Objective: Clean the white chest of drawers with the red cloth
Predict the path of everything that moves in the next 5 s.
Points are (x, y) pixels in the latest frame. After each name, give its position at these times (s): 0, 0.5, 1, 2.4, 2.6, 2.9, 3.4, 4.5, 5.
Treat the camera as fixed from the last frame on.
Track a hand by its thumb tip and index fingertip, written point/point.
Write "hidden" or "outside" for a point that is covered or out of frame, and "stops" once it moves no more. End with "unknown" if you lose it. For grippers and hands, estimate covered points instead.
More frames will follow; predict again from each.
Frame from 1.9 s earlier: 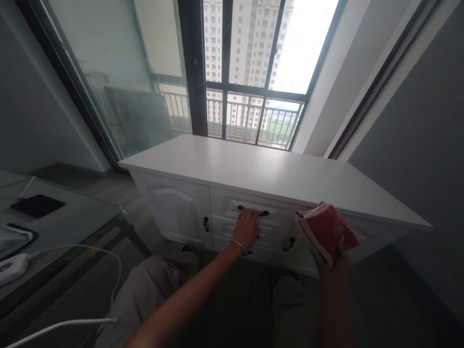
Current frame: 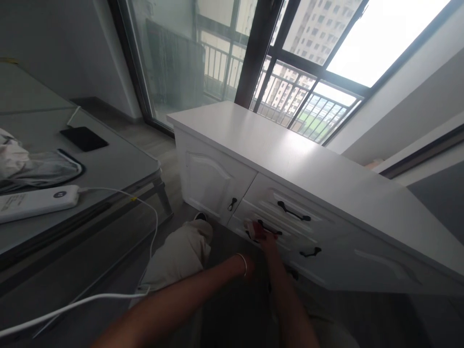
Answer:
red cloth: hidden (302, 227) (373, 165) (308, 174) stops

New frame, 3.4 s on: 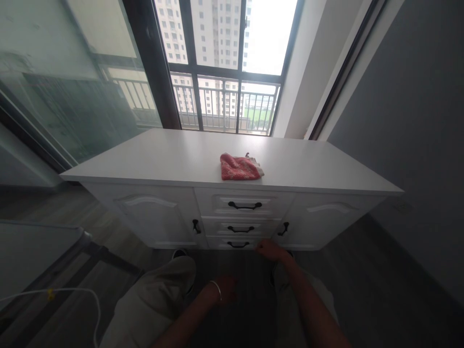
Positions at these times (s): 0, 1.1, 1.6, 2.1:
left hand: (236, 301)/(238, 284) (234, 296)/(236, 298) (233, 299)/(237, 299) (230, 301)/(240, 297)

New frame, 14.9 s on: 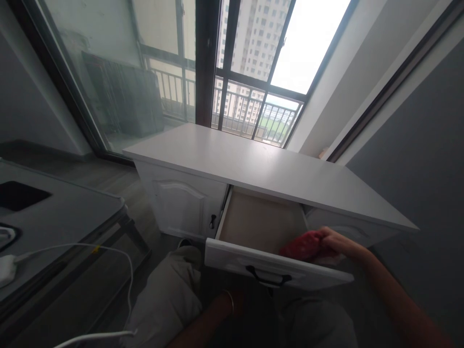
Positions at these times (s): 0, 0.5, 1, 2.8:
white drawer with black handle: (268, 259) (268, 259) (261, 260) (255, 207)

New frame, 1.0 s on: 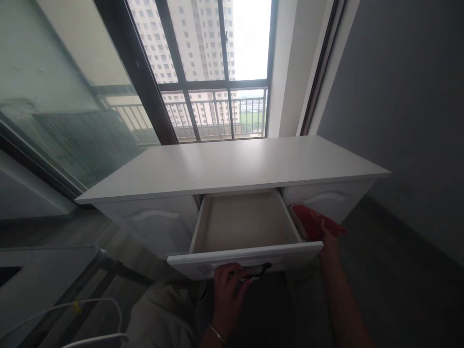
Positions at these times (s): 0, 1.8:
white drawer with black handle: (245, 257) (239, 205)
left hand: (246, 275)/(248, 272) (247, 246)/(249, 231)

